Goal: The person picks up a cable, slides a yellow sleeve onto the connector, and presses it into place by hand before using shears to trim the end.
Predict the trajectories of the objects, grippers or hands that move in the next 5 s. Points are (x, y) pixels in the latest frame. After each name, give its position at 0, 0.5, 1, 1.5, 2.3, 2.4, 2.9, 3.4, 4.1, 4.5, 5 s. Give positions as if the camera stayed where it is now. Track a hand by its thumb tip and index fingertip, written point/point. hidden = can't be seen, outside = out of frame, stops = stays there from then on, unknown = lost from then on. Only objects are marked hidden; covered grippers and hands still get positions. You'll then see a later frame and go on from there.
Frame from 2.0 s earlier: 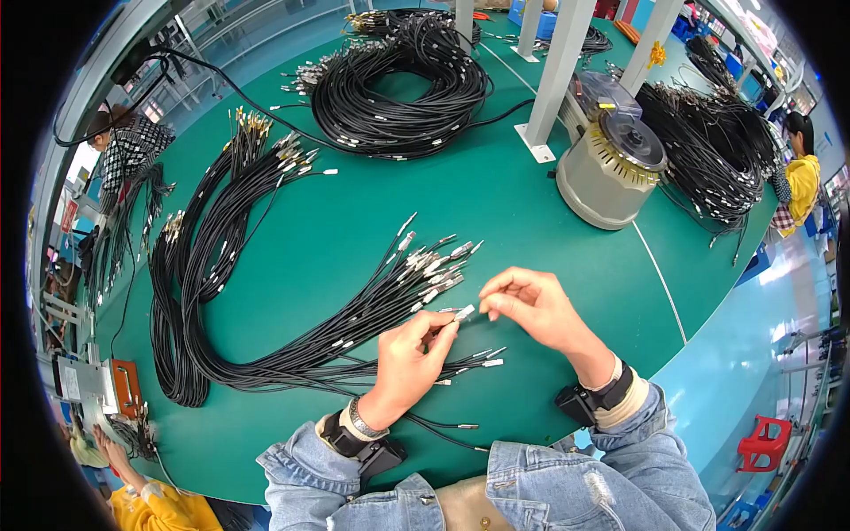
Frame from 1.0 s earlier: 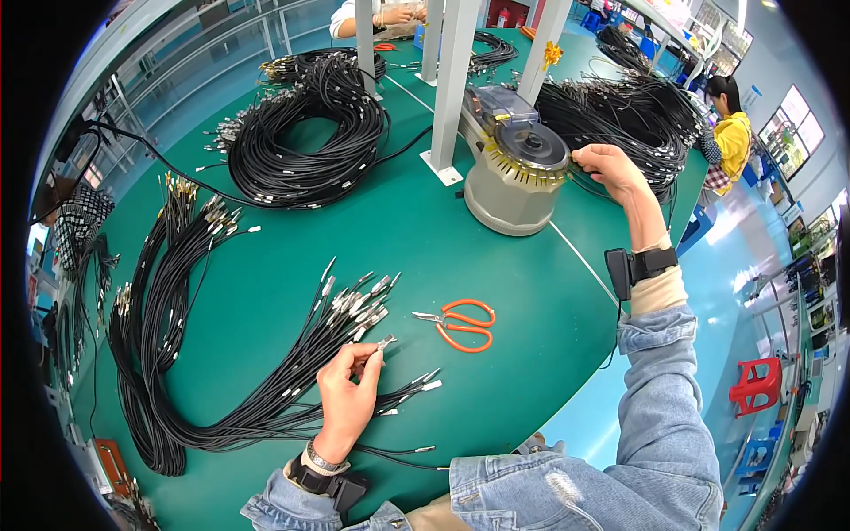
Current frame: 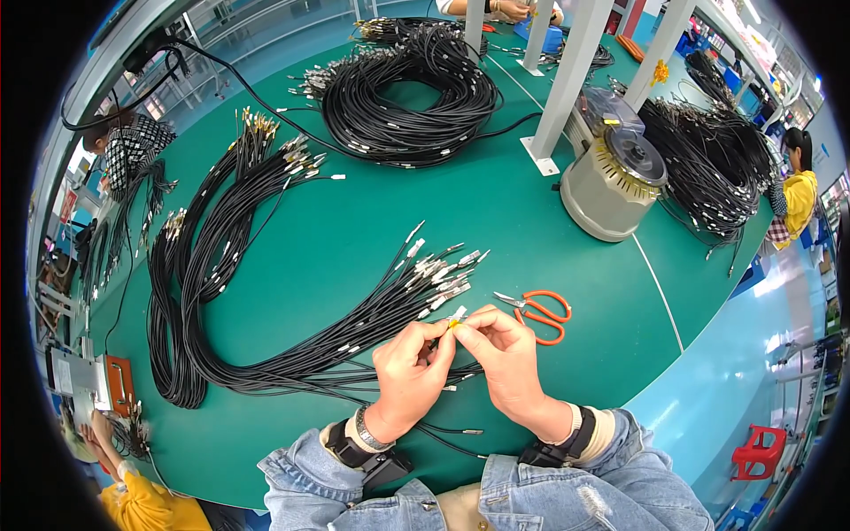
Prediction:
black cable with metal connector: (457, 316) (460, 318) (463, 318) (457, 321) (453, 323) (453, 324) (454, 333) (451, 332) (454, 338) (456, 346) (457, 344)
yellow tape sleeve: (453, 324) (454, 326) (459, 326) (454, 325) (453, 323) (453, 325) (455, 333) (452, 335) (464, 333) (473, 341) (474, 340)
left hand: (449, 331)/(443, 329) (450, 333)/(444, 333) (452, 334)/(451, 323) (447, 334)/(445, 315) (448, 337)/(443, 339) (448, 337)/(444, 340) (442, 336)/(445, 346) (440, 334)/(451, 355) (451, 340)/(449, 328) (441, 360)/(441, 353) (447, 358)/(443, 346)

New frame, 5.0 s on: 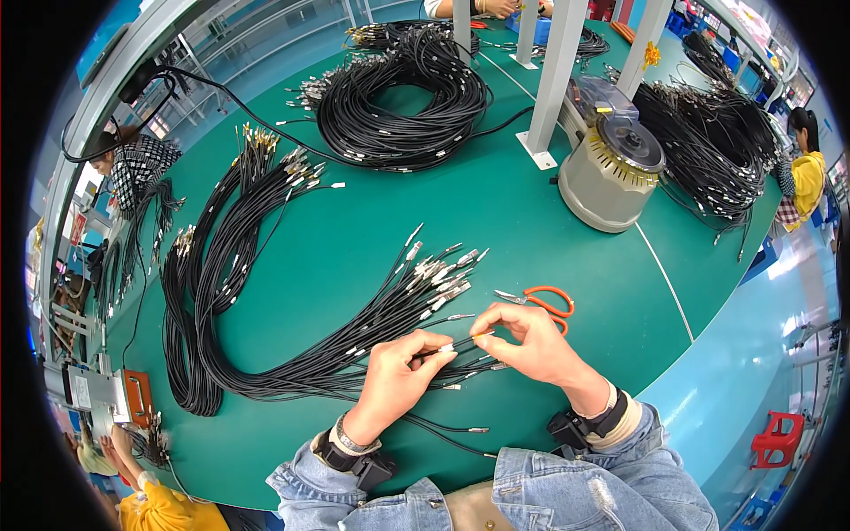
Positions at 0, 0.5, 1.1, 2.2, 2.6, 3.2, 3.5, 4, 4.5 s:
black cable with metal connector: (458, 342) (464, 343) (471, 342) (475, 345) (476, 346) (474, 357) (475, 368) (476, 378) (477, 378)
left hand: (450, 356)/(445, 344) (464, 351)/(459, 338) (473, 350)/(469, 339) (473, 355)/(468, 341) (475, 354)/(471, 341) (457, 369)/(451, 366) (462, 379)/(457, 373) (463, 387)/(461, 381) (463, 388)/(461, 383)
right hand: (477, 343)/(476, 336) (481, 336)/(477, 339) (484, 340)/(479, 336) (483, 340)/(482, 352) (481, 341)/(485, 356) (474, 369)/(470, 352) (474, 378)/(472, 366) (473, 386)/(477, 381) (475, 387)/(479, 385)

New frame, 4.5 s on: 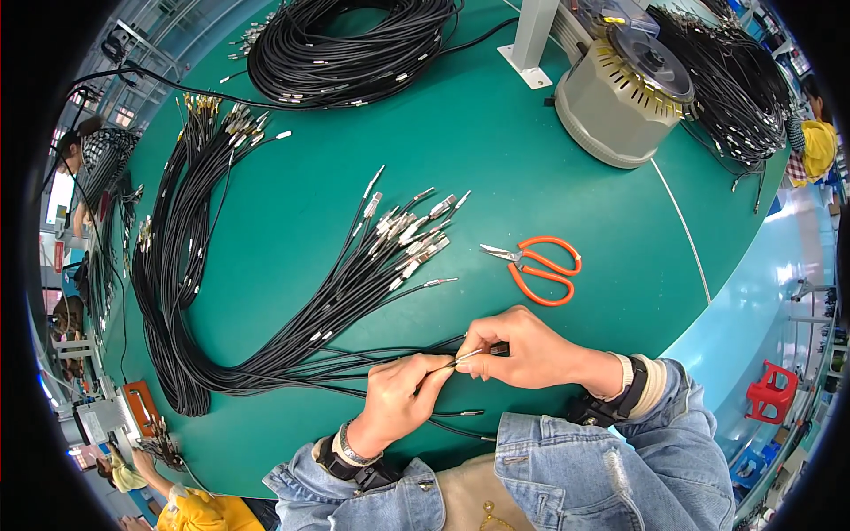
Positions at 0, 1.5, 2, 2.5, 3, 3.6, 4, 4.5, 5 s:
black cable with metal connector: (465, 356) (435, 313) hidden hidden hidden hidden hidden hidden hidden
black cable with metal connector: hidden hidden (447, 335) (439, 309) (437, 310) (434, 308) (424, 305) stops
yellow tape sleeve: hidden hidden hidden hidden hidden (687, 105) (521, 241) (424, 312) (423, 314)
left hand: (449, 367)/(446, 363) (425, 325)/(424, 311) (430, 350)/(426, 340) (431, 327)/(425, 329) (426, 327)/(421, 326) (423, 326)/(417, 321) (416, 325)/(409, 325) stops
right hand: (462, 369)/(468, 364) (464, 311)/(456, 300) (460, 328)/(456, 331) (466, 297)/(456, 300) (712, 118)/(701, 110) (698, 97)/(693, 102) (533, 246)/(534, 246) (432, 321)/(434, 321) (430, 322)/(432, 320)

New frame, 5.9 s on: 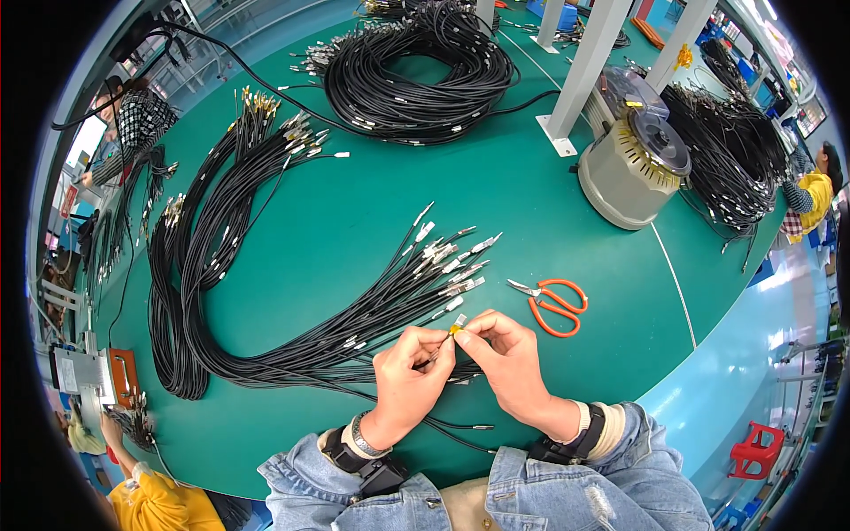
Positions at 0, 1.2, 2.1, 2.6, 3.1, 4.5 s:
left hand: (448, 342)/(441, 342) (446, 341)/(449, 327) (444, 342)/(438, 342) (445, 343)/(445, 343) (442, 342)/(448, 351) (460, 350)/(450, 338)

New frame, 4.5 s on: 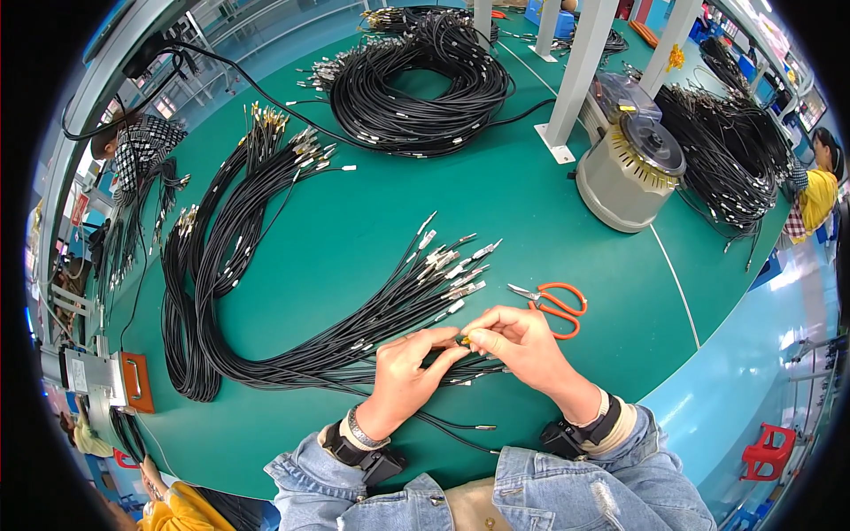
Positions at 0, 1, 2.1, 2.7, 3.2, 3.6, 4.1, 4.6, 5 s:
black cable with metal connector: (461, 341) (472, 338) (457, 310) hidden hidden hidden hidden hidden hidden
yellow tape sleeve: hidden hidden hidden hidden hidden hidden (674, 180) (584, 246) (461, 328)
left hand: (462, 352)/(452, 341) (474, 347)/(465, 343) (439, 325)/(438, 317) (449, 336)/(445, 330) (450, 337)/(448, 327) (444, 331)/(442, 327) (445, 328)/(442, 323) (448, 331)/(443, 329) (455, 336)/(449, 335)
right hand: (473, 336)/(465, 334) (478, 337)/(482, 346) (500, 330)/(500, 329) (467, 327)/(463, 324) (477, 322)/(470, 319) (595, 237)/(588, 230) (680, 179)/(675, 182) (585, 260)/(586, 266) (468, 340)/(468, 338)

